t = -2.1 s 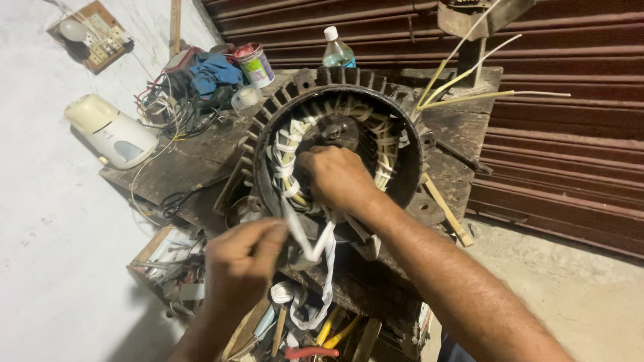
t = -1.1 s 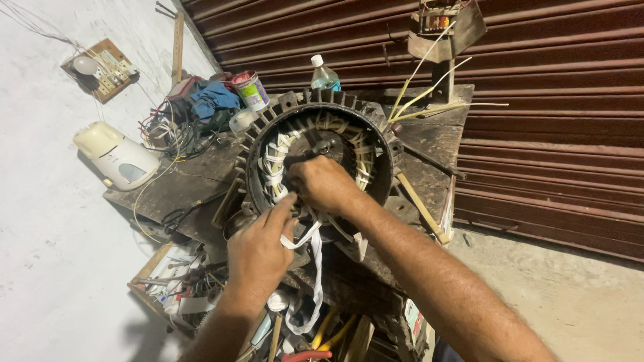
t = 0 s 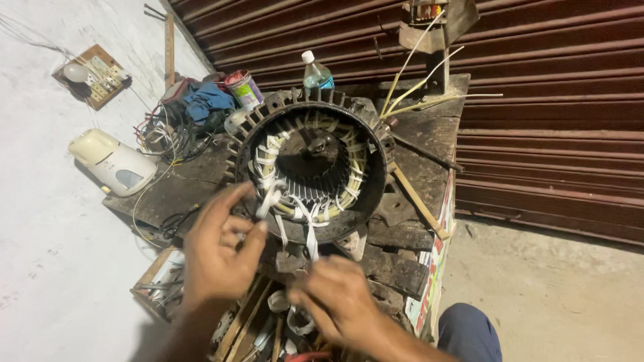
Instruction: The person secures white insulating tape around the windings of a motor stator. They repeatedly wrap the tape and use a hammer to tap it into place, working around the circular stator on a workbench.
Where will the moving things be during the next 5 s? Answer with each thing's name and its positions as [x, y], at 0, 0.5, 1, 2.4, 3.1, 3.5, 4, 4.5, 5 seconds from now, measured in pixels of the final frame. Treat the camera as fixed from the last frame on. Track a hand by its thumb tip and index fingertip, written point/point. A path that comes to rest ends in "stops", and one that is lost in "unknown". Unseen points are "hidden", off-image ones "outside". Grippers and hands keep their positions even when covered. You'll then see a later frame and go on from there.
white insulating tape strip: [270, 206] [283, 251] [291, 263] [314, 247] [314, 247] [315, 244] [318, 264] [301, 253] [310, 243]
twisted copper wire needle: hidden [422, 306] [349, 275] [352, 226] [351, 205] hidden hidden hidden hidden
left hand: [260, 228]/[249, 190] [290, 296]/[297, 310] [327, 325]/[323, 333] [278, 207]/[308, 184] [238, 236]/[255, 209] [306, 274]/[307, 247] [310, 267]/[306, 260] [293, 264]/[293, 256] [263, 246]/[259, 231]
right hand: [291, 296]/[299, 295] [400, 337]/[378, 338] [371, 257]/[363, 267] [367, 243]/[374, 245] [353, 219]/[367, 227] [344, 210]/[348, 214] [335, 217]/[336, 222] [332, 195]/[334, 195] [304, 193]/[295, 189]

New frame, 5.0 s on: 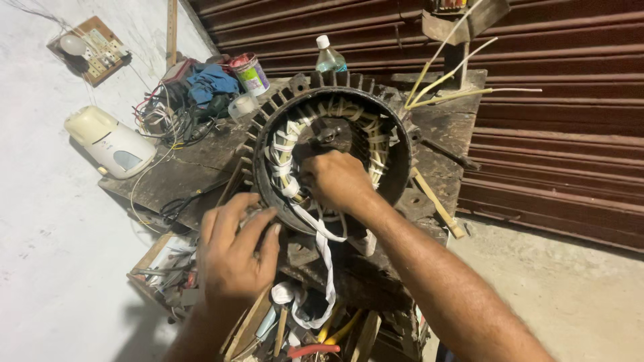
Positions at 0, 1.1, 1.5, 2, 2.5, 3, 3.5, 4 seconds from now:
white insulating tape strip: [320, 229] [310, 201] [309, 210] [302, 211] [309, 214] [302, 237] [300, 225] [304, 251]
twisted copper wire needle: hidden [308, 285] [315, 271] [262, 246] [241, 189] [212, 231] [216, 228] [277, 260]
left hand: [278, 230]/[275, 213] [340, 343]/[331, 340] [356, 312]/[345, 314] [266, 263]/[269, 256] [239, 204]/[251, 193] [215, 242]/[230, 235] [219, 238]/[232, 229] [219, 270]/[238, 278]
right hand: [315, 178]/[306, 173] [319, 207]/[321, 180] [321, 204]/[314, 188] [303, 218]/[305, 206] [337, 221]/[337, 217] [307, 219]/[313, 214] [300, 255]/[313, 249] [314, 217]/[312, 219]

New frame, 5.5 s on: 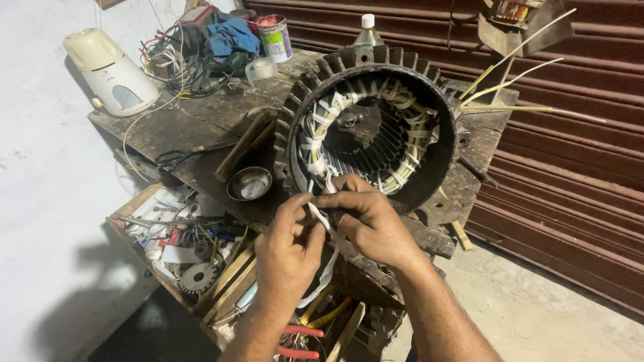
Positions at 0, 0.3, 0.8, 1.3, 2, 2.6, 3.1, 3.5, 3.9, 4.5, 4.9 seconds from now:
white insulating tape strip: [320, 216] [317, 230] [317, 234] [321, 227] [300, 241] [309, 210] [307, 211] [307, 221] [299, 209] [305, 194] [314, 194]
left hand: [321, 225]/[306, 194] [310, 221]/[305, 195] [307, 215]/[315, 191] [315, 212]/[320, 192] [256, 309]/[261, 297] [217, 260]/[215, 258] [198, 261]/[182, 250] [315, 239]/[293, 208] [291, 237]/[291, 232] [294, 219]/[295, 223] [317, 232]/[316, 225]
right hand: [344, 223]/[317, 202] [333, 220]/[320, 202] [323, 203]/[313, 183] [323, 201]/[319, 190] [322, 203]/[322, 200] [328, 194]/[325, 191] [326, 193]/[324, 190] [326, 208]/[322, 200] [357, 181]/[352, 162] [327, 179]/[331, 178] [335, 182]/[335, 176]

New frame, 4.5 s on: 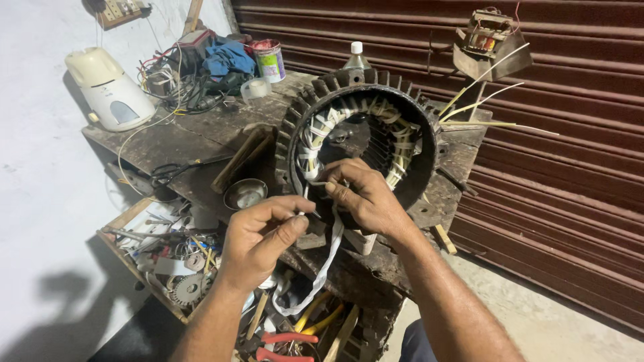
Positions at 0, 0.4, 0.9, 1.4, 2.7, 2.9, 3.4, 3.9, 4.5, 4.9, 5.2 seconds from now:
white insulating tape strip: [307, 201] [315, 201] [336, 224] [315, 196] [334, 245] [332, 242] [324, 195] [332, 219] [325, 195] [329, 198] [332, 199]
left hand: [299, 222]/[299, 227] [317, 237]/[315, 231] [318, 195]/[331, 150] [319, 194]/[332, 164] [319, 194]/[315, 195] [318, 194]/[316, 194] [320, 213]/[328, 178] [324, 232]/[325, 201] [315, 208]/[322, 206] [320, 216]/[324, 200] [321, 218]/[323, 200]
right hand: [326, 188]/[329, 188] [335, 188]/[335, 183] [340, 206]/[335, 187] [323, 228]/[323, 219] [329, 213]/[334, 196] [319, 205]/[324, 194] [341, 181]/[349, 178] [335, 163]/[330, 165] [333, 149]/[332, 150] [325, 172]/[339, 173] [337, 183]/[337, 195]

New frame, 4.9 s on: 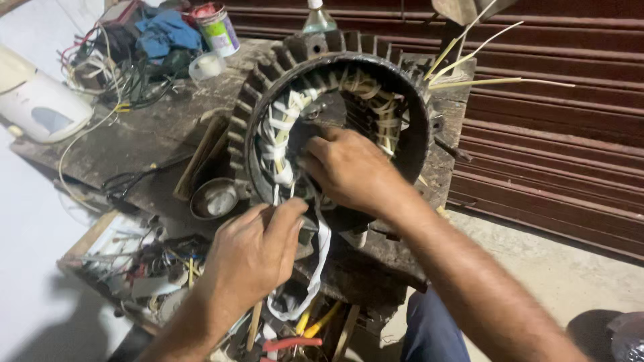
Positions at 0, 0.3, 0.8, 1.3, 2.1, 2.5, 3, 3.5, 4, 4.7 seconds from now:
white insulating tape strip: [307, 196] [310, 201] [306, 210] [300, 215] [293, 185] [293, 189] [300, 211] [320, 216] [314, 208] [316, 222]
left hand: [298, 222]/[300, 203] [299, 226]/[298, 205] [301, 228]/[294, 198] [298, 222]/[288, 194] [284, 222]/[288, 216] [293, 216]/[286, 195] [289, 227]/[307, 193] [291, 200]/[303, 191] [294, 197]/[313, 197] [298, 233]/[321, 213]
right hand: [298, 164]/[315, 161] [313, 181]/[315, 193] [300, 182]/[303, 166] [299, 150]/[296, 168] [293, 129]/[286, 141] [299, 120]/[296, 141] [321, 157]/[324, 174] [319, 146]/[321, 161] [302, 120]/[300, 133] [290, 115]/[282, 132]

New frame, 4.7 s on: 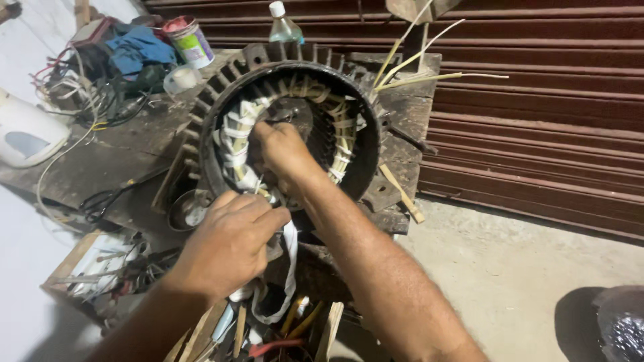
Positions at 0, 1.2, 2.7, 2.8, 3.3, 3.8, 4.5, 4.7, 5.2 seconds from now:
white insulating tape strip: [286, 223] [283, 189] [264, 184] [263, 177] [264, 184] [264, 195] [286, 224] [290, 231] [285, 228]
left hand: [264, 234]/[285, 214] [272, 185]/[278, 175] [248, 191]/[265, 176] [250, 183]/[266, 153] [252, 190]/[252, 184] [251, 212]/[256, 206] [260, 219]/[260, 218] [274, 216]/[270, 215] [272, 239]/[261, 229]
right hand: [258, 125]/[252, 141] [273, 198]/[275, 158] [274, 188]/[277, 181] [275, 186]/[282, 179] [274, 189]/[283, 186] [283, 163]/[286, 156] [263, 152]/[269, 142] [264, 151]/[267, 136] [265, 149]/[267, 132]

